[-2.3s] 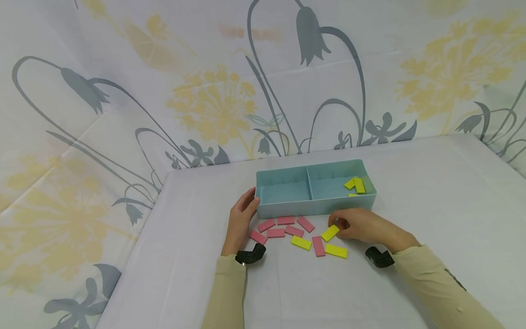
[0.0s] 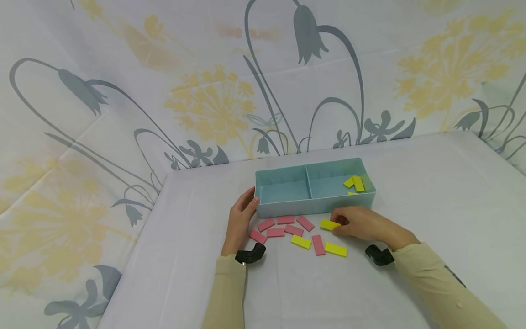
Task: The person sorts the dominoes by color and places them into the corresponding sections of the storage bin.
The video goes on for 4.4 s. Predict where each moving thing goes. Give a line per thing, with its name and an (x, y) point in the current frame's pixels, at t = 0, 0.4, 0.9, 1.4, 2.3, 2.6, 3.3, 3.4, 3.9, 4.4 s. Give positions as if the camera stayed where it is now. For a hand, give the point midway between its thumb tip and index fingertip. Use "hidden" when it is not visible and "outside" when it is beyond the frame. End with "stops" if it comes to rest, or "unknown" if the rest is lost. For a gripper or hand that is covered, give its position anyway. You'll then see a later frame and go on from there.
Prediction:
yellow domino: (330, 225) (328, 226) (331, 227) (330, 220) (329, 216) (329, 215) (330, 206) (331, 204) (339, 191) (343, 179)
right hand: (334, 228) (333, 227) (335, 224) (333, 218) (332, 213) (332, 212) (334, 201) (334, 199) (344, 187) (350, 179)

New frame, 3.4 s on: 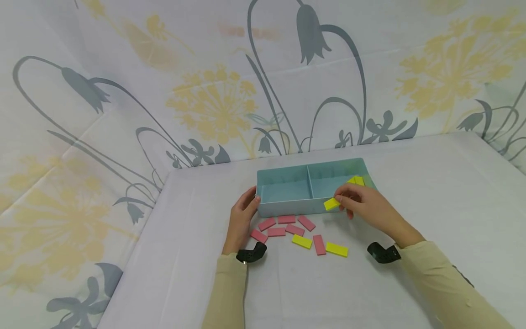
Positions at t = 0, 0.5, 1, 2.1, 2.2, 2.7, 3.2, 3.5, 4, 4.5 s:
yellow domino: (332, 204) (340, 191) (345, 179) (347, 184) (347, 183) (339, 183) stops
right hand: (336, 199) (345, 187) (351, 179) (349, 187) (349, 187) (349, 187) (349, 185) (350, 184) (347, 184) (335, 203)

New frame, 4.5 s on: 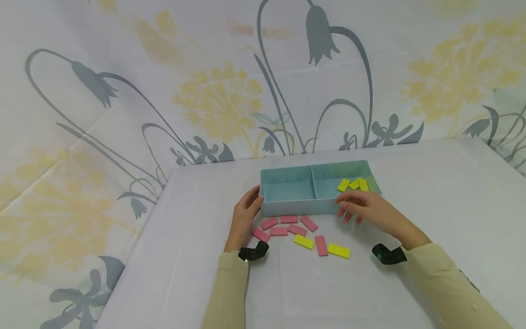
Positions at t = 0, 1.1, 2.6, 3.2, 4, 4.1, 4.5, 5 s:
right hand: (339, 204) (332, 235) (332, 244) (338, 243) (335, 241) stops

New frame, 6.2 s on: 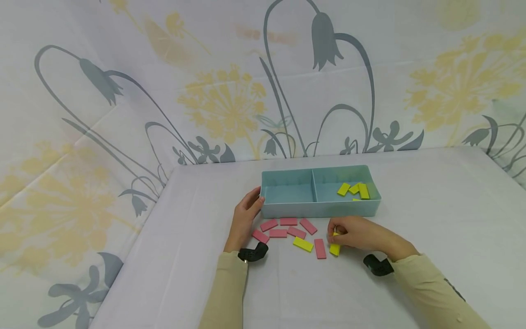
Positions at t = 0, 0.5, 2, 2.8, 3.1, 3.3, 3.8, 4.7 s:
yellow domino: (335, 246) (332, 239) (337, 206) (341, 198) (345, 195) (347, 194) (349, 196) (344, 199)
right hand: (331, 239) (334, 234) (344, 204) (347, 197) (350, 193) stops

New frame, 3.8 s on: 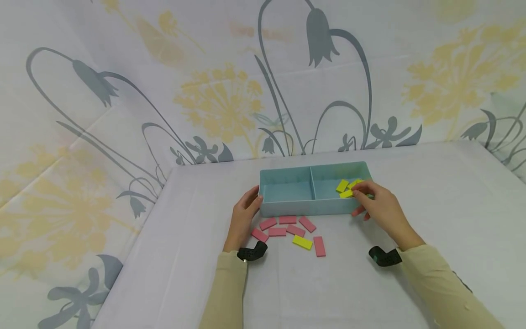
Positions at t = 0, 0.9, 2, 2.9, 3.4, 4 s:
right hand: (352, 190) (352, 190) (351, 188) (338, 197) (324, 214) (311, 225)

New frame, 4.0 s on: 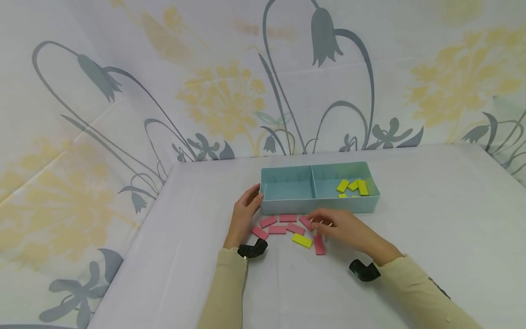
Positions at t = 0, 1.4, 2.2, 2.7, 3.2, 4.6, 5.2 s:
yellow domino: (302, 240) (300, 243) (299, 247) (300, 248) (300, 250) (303, 235) (307, 226)
right hand: (311, 223) (303, 241) (297, 250) (298, 250) (297, 250) (302, 235) (306, 228)

